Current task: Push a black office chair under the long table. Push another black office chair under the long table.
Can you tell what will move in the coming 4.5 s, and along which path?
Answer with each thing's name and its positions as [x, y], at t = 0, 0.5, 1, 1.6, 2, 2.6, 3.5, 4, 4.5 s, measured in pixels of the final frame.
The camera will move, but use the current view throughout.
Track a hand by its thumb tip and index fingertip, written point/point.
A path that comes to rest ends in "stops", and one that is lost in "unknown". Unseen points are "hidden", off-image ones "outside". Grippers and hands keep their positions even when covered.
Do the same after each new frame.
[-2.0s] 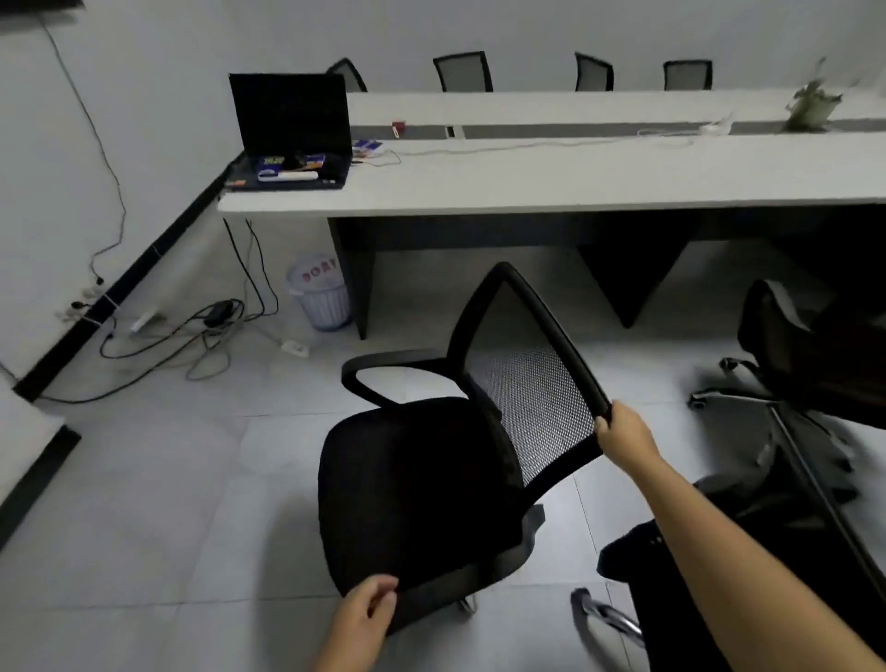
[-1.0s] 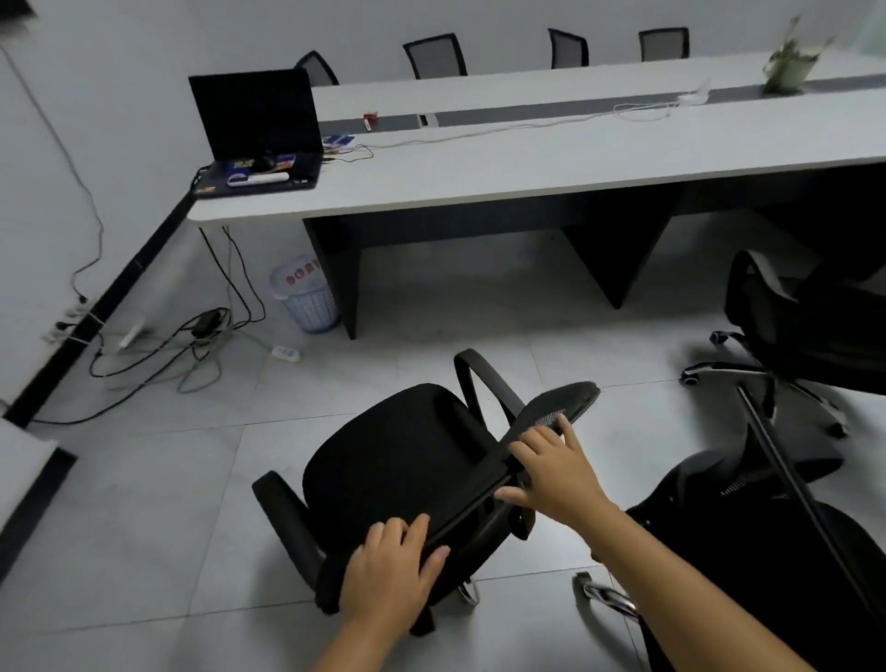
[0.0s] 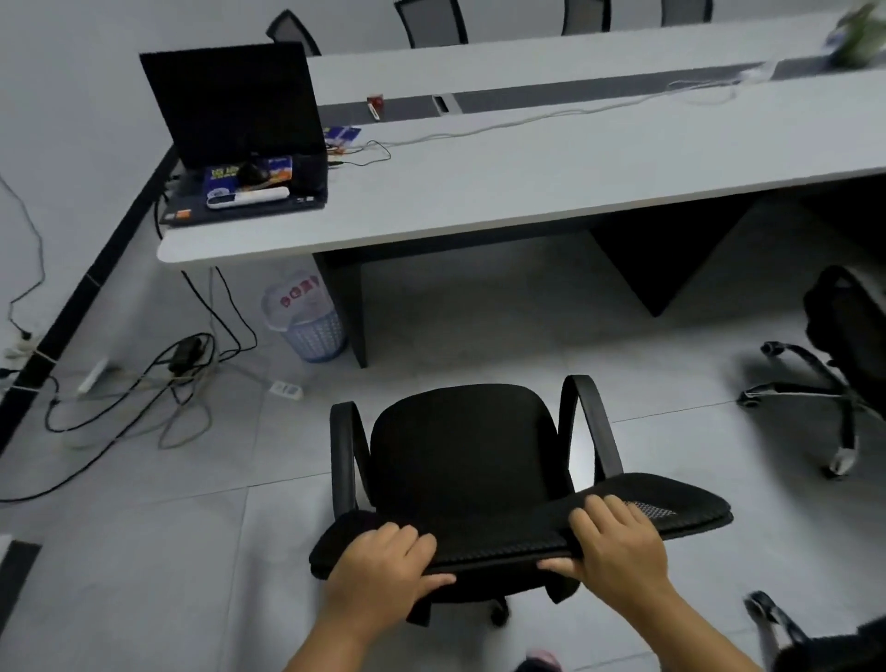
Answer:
black mesh office chair: [478, 492] [486, 383] [483, 343] [443, 306] [432, 307] [432, 316] [498, 338] stops
left hand: [455, 556]/[422, 556] [473, 403]/[448, 409] [466, 316]/[447, 338] [409, 251]/[397, 260] [384, 215]/[373, 228] [400, 204]/[389, 231] [532, 410]/[550, 410] outside unknown
right hand: [533, 536]/[586, 531] [532, 370]/[566, 379] [515, 303]/[543, 315] [457, 225]/[483, 244] [429, 213]/[455, 222] [440, 200]/[461, 219] [503, 435]/[540, 462] outside outside

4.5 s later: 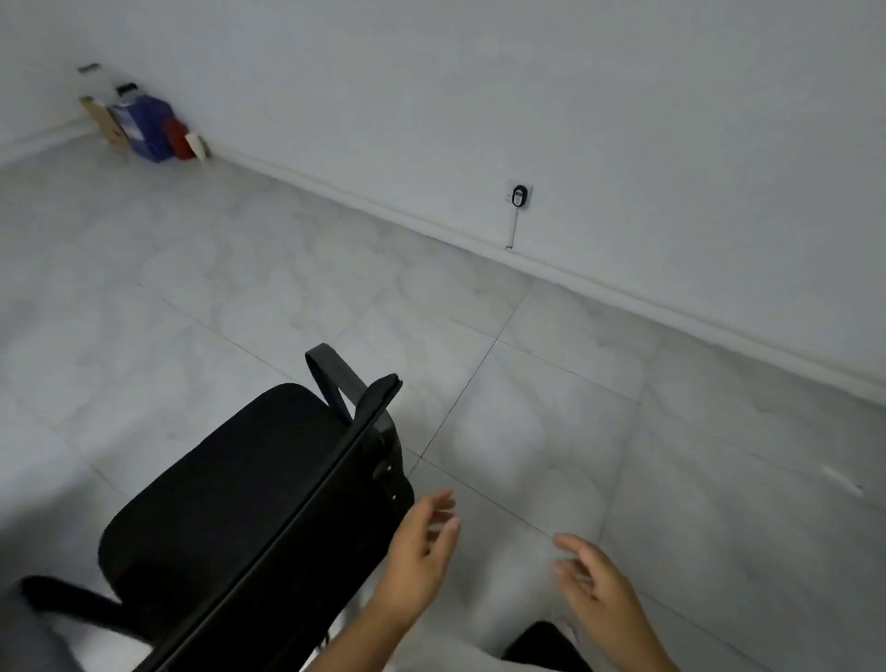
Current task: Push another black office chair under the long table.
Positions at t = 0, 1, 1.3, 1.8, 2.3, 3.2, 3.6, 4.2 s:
black mesh office chair: [263, 533] [287, 518] [293, 510] [287, 498] [280, 481] [247, 477] [221, 485] [92, 640]
left hand: [454, 520]/[459, 496] [330, 541]/[278, 543] [285, 516]/[232, 568] [323, 415]/[300, 462] [321, 326]/[331, 359] [259, 303]/[276, 334] [181, 280]/[220, 322] outside
right hand: [555, 577]/[549, 548] [339, 493]/[350, 466] [342, 424]/[370, 413] [305, 336]/[339, 331] [285, 274]/[291, 288] [202, 281]/[195, 269] [136, 277]/[118, 276] outside

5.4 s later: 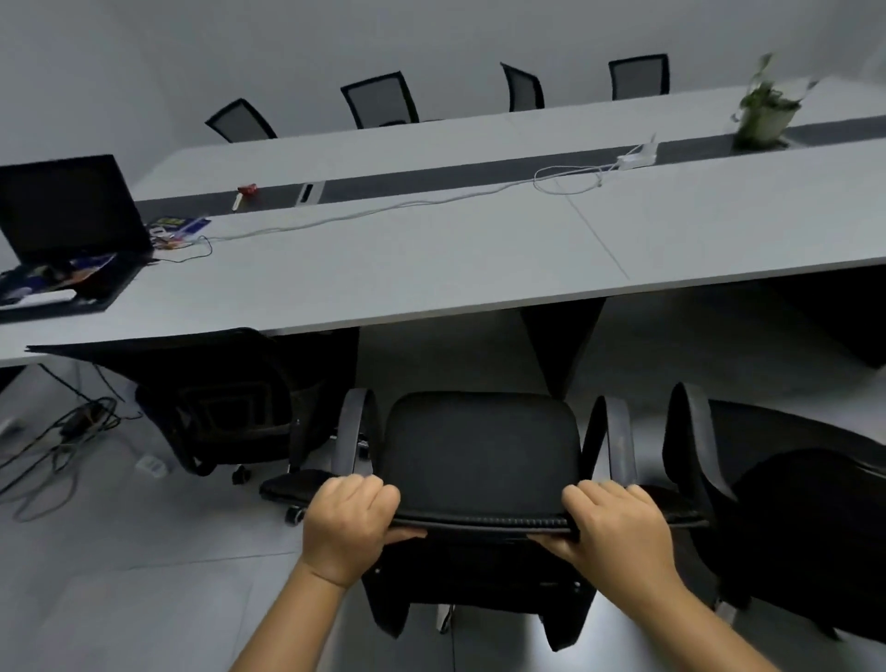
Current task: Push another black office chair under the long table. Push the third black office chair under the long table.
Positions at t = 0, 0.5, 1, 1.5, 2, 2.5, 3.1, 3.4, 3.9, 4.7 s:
black mesh office chair: [478, 506] [474, 436] [492, 373] [482, 385] [495, 356] [502, 348] [499, 363] stops
left hand: [429, 507]/[380, 499] [439, 382]/[399, 382] [462, 311]/[430, 320] [445, 321]/[414, 328] [470, 277]/[444, 282] [493, 251]/[465, 259] [474, 296]/[475, 279] [546, 381]/[550, 384] [684, 609]/[708, 609] outside
right hand: [533, 516]/[586, 525] [511, 385]/[558, 398] [519, 301]/[554, 310] [518, 306]/[538, 312] [525, 262]/[556, 267] [539, 247]/[572, 258] [558, 284]/[565, 264] [583, 389]/[592, 377] outside unknown

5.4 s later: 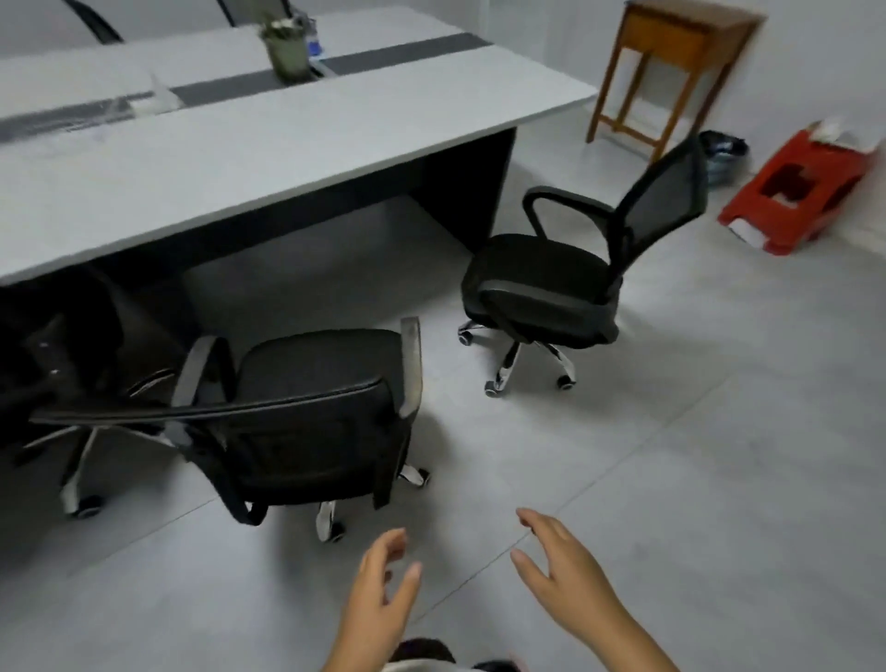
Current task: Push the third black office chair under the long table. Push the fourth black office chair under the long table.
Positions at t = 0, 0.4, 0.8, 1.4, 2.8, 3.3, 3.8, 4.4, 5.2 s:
black mesh office chair: [305, 423] [305, 423] [318, 411] [329, 410] [262, 341] [263, 317] [273, 307] [254, 308] [249, 292]
left hand: [421, 570]/[418, 537] [220, 488]/[203, 462] [133, 395]/[148, 406] [261, 395]/[266, 404] [115, 259]/[93, 287] [148, 231]/[121, 245] [171, 209]/[147, 222] [148, 193]/[135, 226] [200, 238]/[216, 246]
right hand: [494, 554]/[508, 496] [321, 429]/[325, 404] [248, 398]/[289, 409] [365, 341]/[375, 341] [236, 300]/[234, 272] [195, 205]/[236, 212] [214, 178]/[253, 186] [202, 183]/[240, 188] [235, 228]/[262, 243]

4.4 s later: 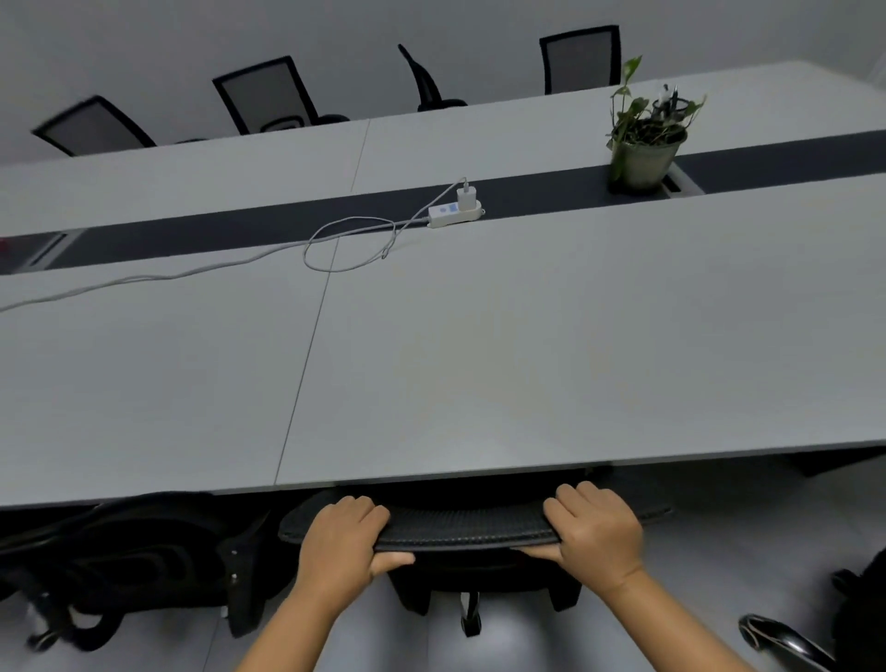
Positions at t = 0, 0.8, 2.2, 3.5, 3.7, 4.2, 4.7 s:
black mesh office chair: [478, 533] [492, 512] stops
black mesh office chair: [865, 623] [865, 623] [865, 623] [865, 623] hidden outside outside
left hand: [418, 533]/[379, 540] outside unknown
right hand: [509, 528]/[564, 523] outside unknown

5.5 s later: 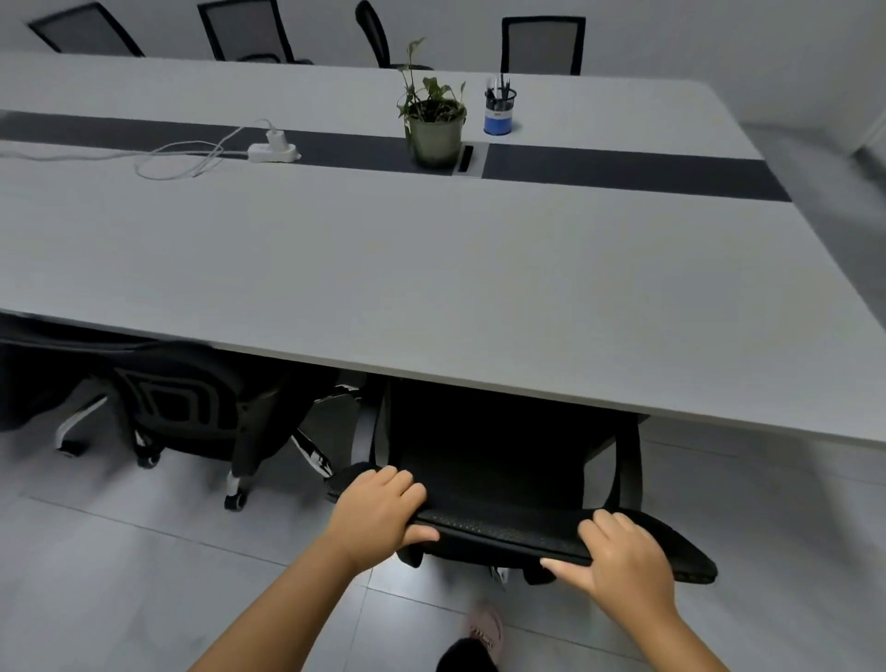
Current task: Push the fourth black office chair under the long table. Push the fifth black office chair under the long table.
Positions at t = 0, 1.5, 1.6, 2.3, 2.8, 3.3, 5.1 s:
black mesh office chair: [491, 499] [495, 447] [498, 450] [498, 423] [498, 423] hidden hidden
left hand: [444, 514]/[407, 508] [474, 384]/[452, 392] [471, 387]/[466, 394] outside outside outside [865, 98]/[850, 97]
right hand: [544, 538]/[591, 555] [559, 412]/[591, 417] [568, 429]/[592, 427] outside outside outside outside

